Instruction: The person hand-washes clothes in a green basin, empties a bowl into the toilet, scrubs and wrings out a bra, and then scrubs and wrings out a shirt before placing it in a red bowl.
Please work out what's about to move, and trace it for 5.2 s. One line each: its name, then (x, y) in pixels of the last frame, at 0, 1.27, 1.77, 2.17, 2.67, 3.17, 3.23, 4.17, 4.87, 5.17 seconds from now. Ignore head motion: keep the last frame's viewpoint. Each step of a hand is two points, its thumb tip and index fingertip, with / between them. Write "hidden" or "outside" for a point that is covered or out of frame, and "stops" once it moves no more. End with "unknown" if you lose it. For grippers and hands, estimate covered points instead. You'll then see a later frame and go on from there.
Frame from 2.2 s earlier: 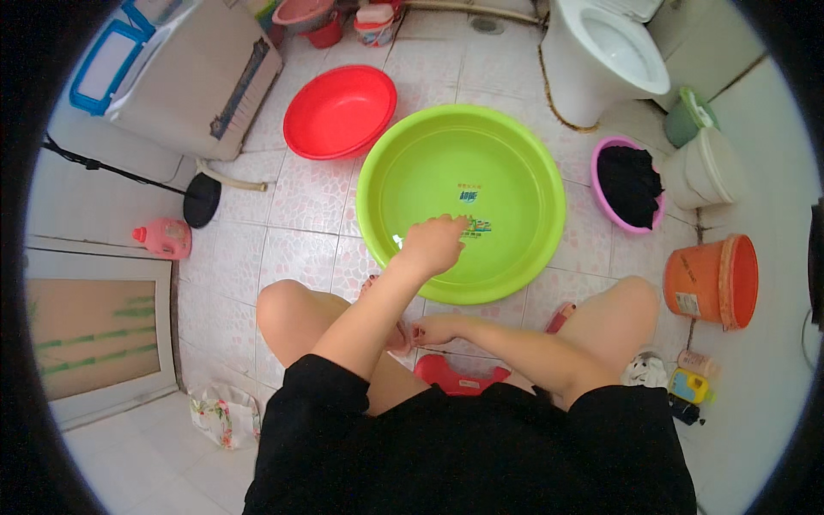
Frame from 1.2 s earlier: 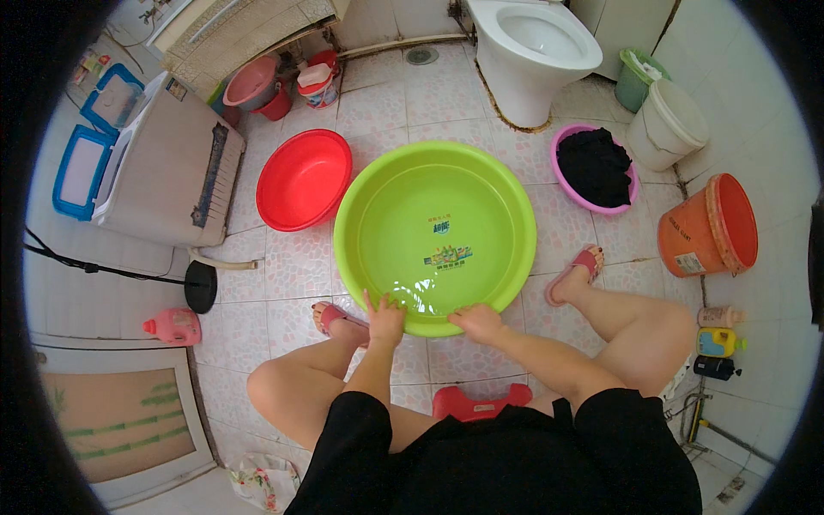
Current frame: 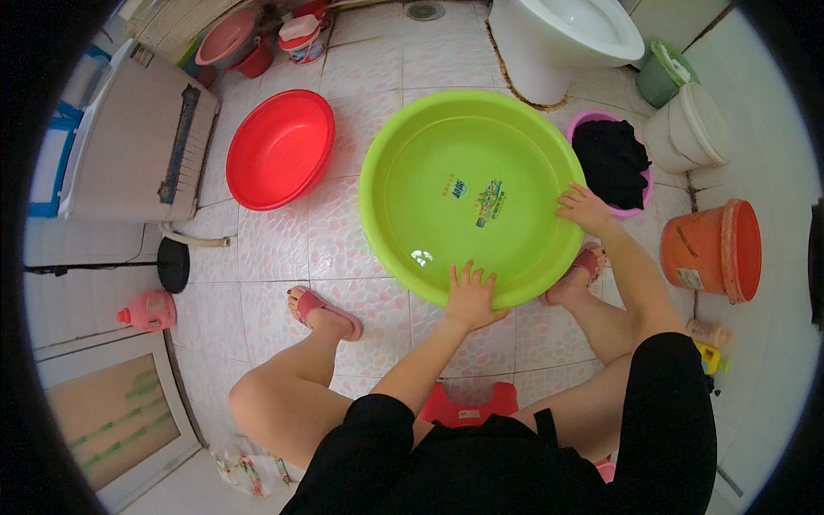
large green basin: (472, 198) (483, 194) (490, 194) (487, 214) (481, 241) stops
red basin: (281, 149) (309, 178) (329, 196) stops
left hand: (498, 305)/(492, 273) (374, 219)/(369, 193) (454, 261)/(447, 247) (459, 291)/(453, 286) (451, 315)/(444, 313) (456, 282)/(457, 276) (455, 276)/(457, 272) (432, 244)/(445, 231) (343, 180)/(346, 163) (388, 205)/(395, 190)
right hand: (569, 217)/(560, 214) (427, 267)/(432, 230) (462, 272)/(462, 264) (470, 293)/(470, 291) (460, 319)/(463, 316) (470, 269)/(466, 266) (472, 264)/(470, 261) (479, 222)/(460, 228) (380, 139)/(369, 140) (432, 178)/(420, 175)

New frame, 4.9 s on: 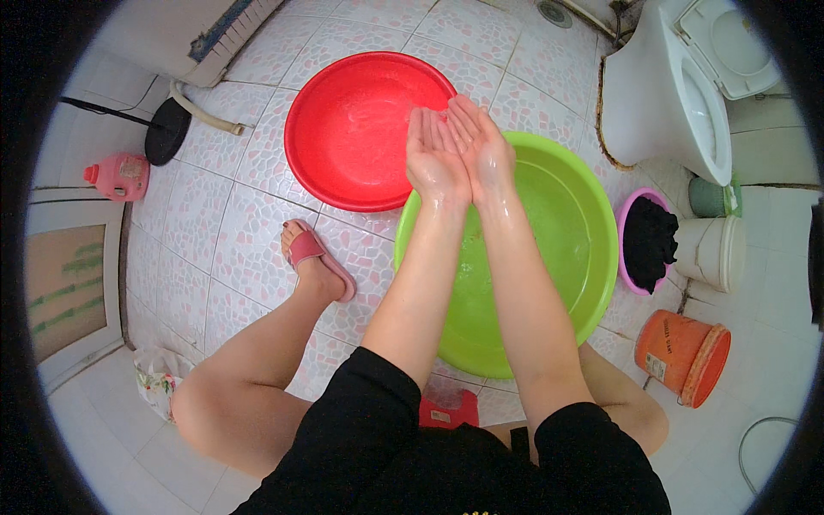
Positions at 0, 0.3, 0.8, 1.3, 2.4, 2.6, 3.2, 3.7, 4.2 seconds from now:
red basin: (369, 131) (369, 131) (369, 131) (369, 131) (381, 132) (369, 125) (410, 42) (459, 103) (502, 128)
left hand: (415, 126)/(419, 108) (441, 177)/(448, 163) (439, 245)/(453, 237) (433, 236)/(450, 224) (384, 189)/(392, 193) (371, 183)/(372, 178) (375, 125)/(378, 117) (356, 164)/(360, 158) (407, 156)/(412, 163)
right hand: (483, 109)/(460, 100) (500, 176)/(482, 162) (493, 252)/(477, 242) (493, 238)/(475, 227) (464, 199)/(457, 186) (460, 208)/(451, 194) (510, 147)/(513, 139) (530, 215)/(514, 205) (574, 220)/(554, 212)

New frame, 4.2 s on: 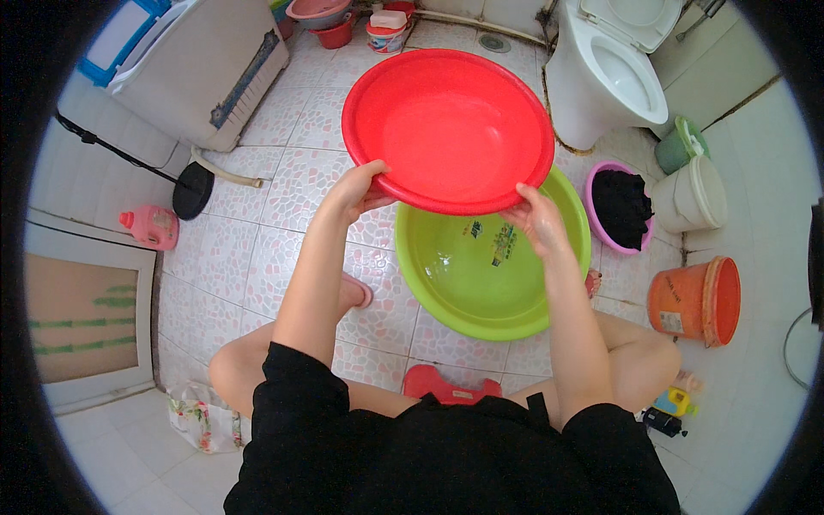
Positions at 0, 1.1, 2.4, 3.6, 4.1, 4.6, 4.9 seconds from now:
red basin: (448, 131) (474, 117) (686, 71) (436, 25) (350, 113) (351, 168) (349, 180)
left hand: (388, 165)/(394, 172) (403, 175)/(411, 176) (635, 127)/(624, 109) (370, 112)/(370, 101) (321, 121)/(320, 108) (295, 175)/(308, 152) (307, 195)/(322, 179)
right hand: (522, 183)/(508, 185) (548, 185)/(534, 182) (680, 109)/(684, 118) (521, 87)/(531, 80) (394, 145)/(407, 138) (385, 201)/(382, 204) (381, 220)/(379, 221)

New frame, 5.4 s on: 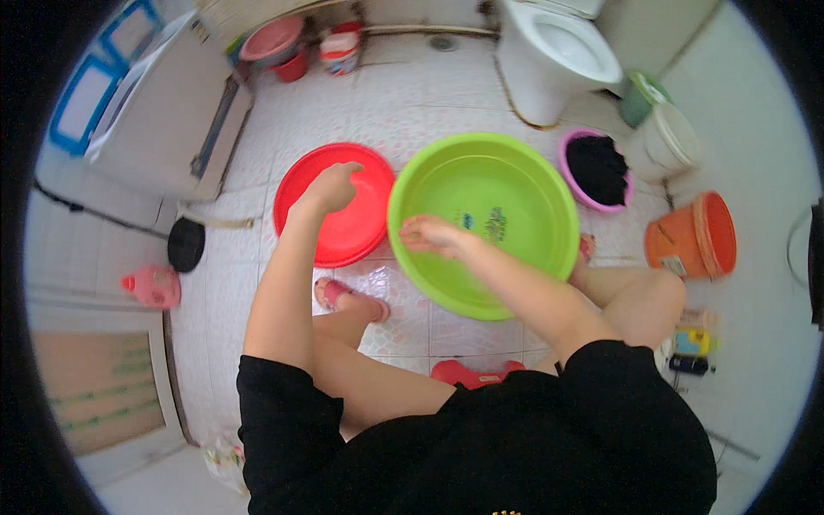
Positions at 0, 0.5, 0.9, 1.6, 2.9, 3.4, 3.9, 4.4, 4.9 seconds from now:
grey basin: hidden (636, 358) (636, 358) (615, 341) (592, 273) stops
white garment with black spots: hidden (657, 355) (657, 355) (657, 355) (657, 355) (611, 270) (633, 256) (609, 263) (624, 265)
left hand: (344, 186)/(360, 168) (643, 181)/(662, 174) (658, 319)/(667, 321) (602, 317)/(608, 319) (564, 292)/(561, 290) (564, 293)/(561, 290) (569, 293)/(566, 291) (570, 294)/(570, 290) (574, 290)/(576, 283)
right hand: (403, 227)/(401, 226) (720, 206)/(714, 194) (629, 335)/(634, 329) (576, 341)/(588, 325) (558, 290)/(579, 285) (581, 287)/(583, 286) (647, 263)/(645, 258) (601, 283)/(624, 274) (649, 285)/(657, 280)

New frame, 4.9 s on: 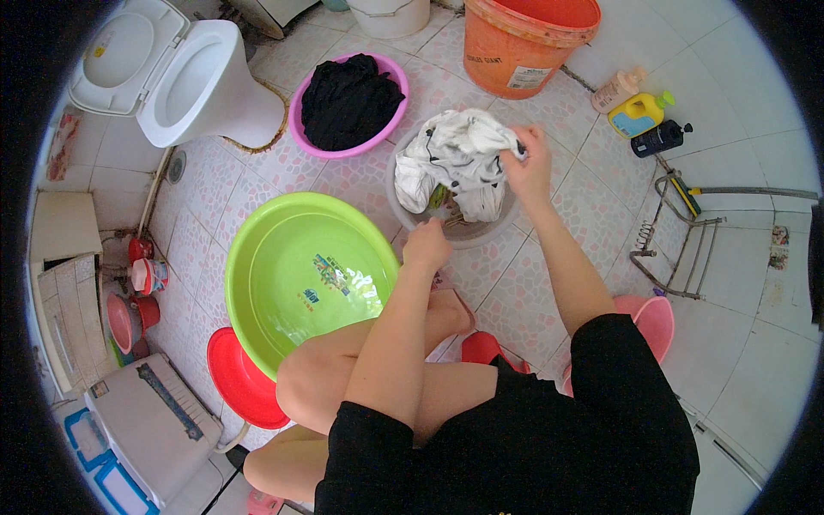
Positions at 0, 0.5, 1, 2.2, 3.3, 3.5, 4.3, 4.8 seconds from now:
white garment with black spots: (460, 154) (455, 160) (443, 167) stops
beige bra: (449, 214) (449, 214) hidden (453, 193) (366, 181) (233, 251) (307, 311) (315, 298)
green and blue cloth: (439, 197) (439, 197) (439, 197) (440, 194) (263, 176) (130, 277) (265, 344) (279, 358)
left hand: (438, 239)/(438, 224) (438, 241)/(440, 229) (440, 244)/(441, 231) (426, 227)/(422, 206) (259, 154)/(314, 117) (165, 193)/(218, 135) (266, 311)/(267, 291) (364, 334)/(360, 322)
right hand: (500, 152)/(505, 133) (497, 190)/(486, 159) (436, 226)/(441, 209) (446, 198)/(452, 200) (341, 94)/(329, 85) (202, 126)/(194, 123) (284, 277)/(287, 269) (391, 334)/(380, 308)

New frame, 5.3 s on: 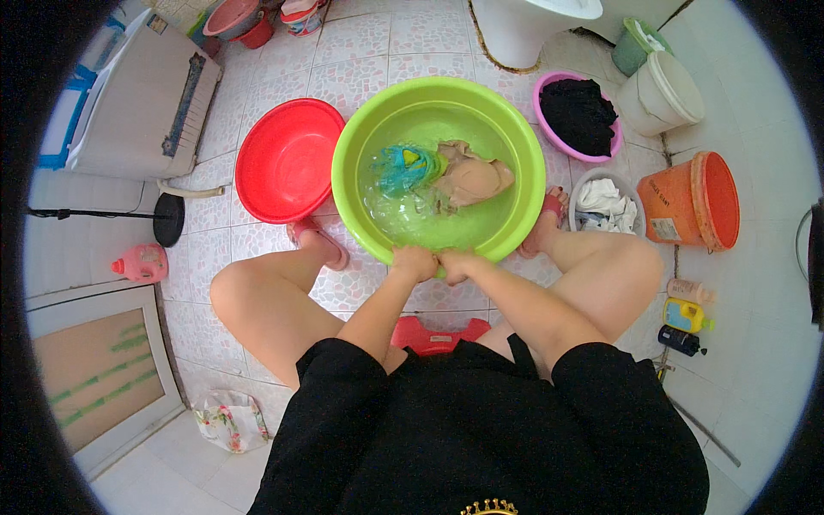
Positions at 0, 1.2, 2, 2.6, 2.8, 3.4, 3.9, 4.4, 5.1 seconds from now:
large green basin: (438, 175) (437, 209) (437, 205) (436, 184) stops
beige bra: (471, 179) (469, 207) (475, 185) (474, 150) (472, 154) (452, 158) (421, 194) (420, 201) (418, 183)
green and blue cloth: (408, 169) (408, 169) (408, 169) (408, 169) (416, 168) (422, 214) (434, 226) stops
left hand: (436, 258)/(425, 263) (433, 290)/(424, 284) (433, 319)/(452, 289) (417, 243)/(431, 211) (426, 185)/(427, 150) (438, 262)/(445, 255) (408, 200)/(411, 200) (408, 189)/(416, 189) (370, 177)/(373, 177)
right hand: (453, 284)/(440, 262) (460, 278)/(451, 252) (487, 219)/(481, 199) (489, 175)/(498, 164) (487, 171)/(497, 164) (464, 167)/(471, 167) (439, 210)/(436, 210) (457, 211)/(452, 195) (464, 173)/(471, 166)

